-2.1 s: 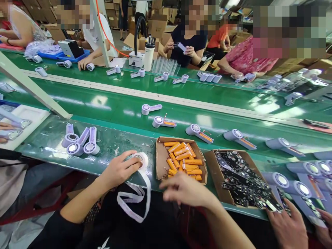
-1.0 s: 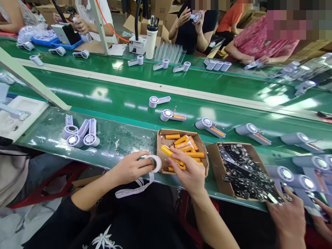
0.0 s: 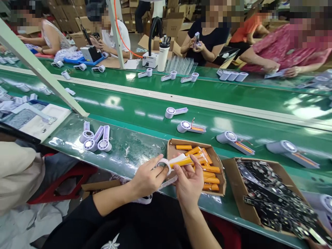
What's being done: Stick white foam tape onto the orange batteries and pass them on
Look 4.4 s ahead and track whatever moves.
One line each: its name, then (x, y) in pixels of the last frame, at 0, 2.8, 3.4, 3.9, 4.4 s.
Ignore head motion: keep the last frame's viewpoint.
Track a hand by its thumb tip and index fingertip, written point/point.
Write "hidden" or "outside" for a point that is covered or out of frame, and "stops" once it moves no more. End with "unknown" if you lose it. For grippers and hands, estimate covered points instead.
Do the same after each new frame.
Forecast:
white foam tape roll: (163, 168) (149, 163) (146, 165) (145, 165) (149, 173)
orange battery: (184, 161) hidden hidden (202, 130) (202, 130)
lilac handheld fan housing: (175, 112) hidden hidden (196, 128) (196, 128)

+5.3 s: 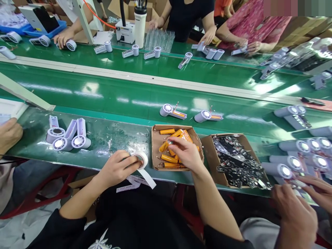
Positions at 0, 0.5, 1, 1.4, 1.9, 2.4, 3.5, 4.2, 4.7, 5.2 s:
white foam tape roll: (139, 160) (147, 164) (152, 161) (160, 190) (124, 152) (124, 152) (124, 152) (124, 152) (124, 152) (122, 149)
orange battery: (165, 146) (167, 154) (165, 158) (185, 148) (198, 155) (260, 185) (141, 108) hidden hidden (154, 115)
lilac handheld fan housing: (81, 136) (81, 136) (81, 136) (81, 136) (77, 134) (105, 124) (141, 111) (143, 112) (147, 110) (152, 111)
left hand: (133, 163)/(141, 164) (142, 167)/(147, 167) (146, 168)/(147, 168) (159, 195)/(154, 193) (92, 140)/(83, 135) (99, 133)/(103, 129) (145, 107)/(144, 105) (149, 106)/(148, 104) (121, 162)/(123, 155) (125, 156)/(124, 151)
right hand: (166, 144)/(163, 140) (161, 159)/(156, 149) (157, 158)/(154, 155) (189, 145)/(189, 140) (194, 151)/(213, 148) (244, 176)/(270, 184) (144, 110)/(144, 104) (143, 117)/(144, 113) (150, 112)/(149, 112) (145, 161)/(145, 153)

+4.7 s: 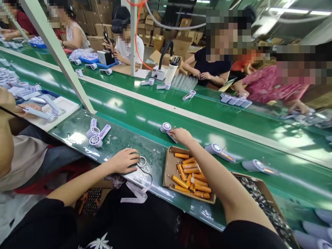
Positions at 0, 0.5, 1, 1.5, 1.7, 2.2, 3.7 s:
white foam tape roll: (141, 161) (140, 159) (146, 161) (150, 167) (151, 168) (160, 177) (176, 173)
orange battery: hidden hidden hidden hidden (182, 180) (189, 173) (193, 178)
lilac handheld fan housing: (169, 131) (180, 133) stops
left hand: (137, 171)/(140, 164) (140, 166)/(141, 161) (147, 169)/(146, 165) (147, 171)/(150, 172) (145, 171)/(151, 173) (154, 179)/(158, 181) (177, 179)/(177, 177)
right hand: (170, 135)/(169, 134) (161, 175)/(161, 168) (153, 186)/(154, 198) (159, 210)/(163, 223) (176, 182)/(175, 179) (186, 170)/(182, 165) (188, 178)/(193, 174)

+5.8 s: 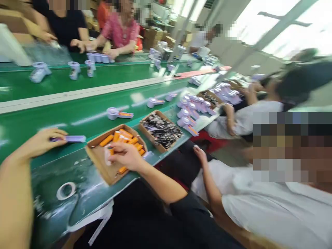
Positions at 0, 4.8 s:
orange battery: (110, 154) (114, 117)
lilac handheld fan housing: (67, 139) (105, 119)
right hand: (107, 158)/(105, 149) (85, 123)/(87, 109)

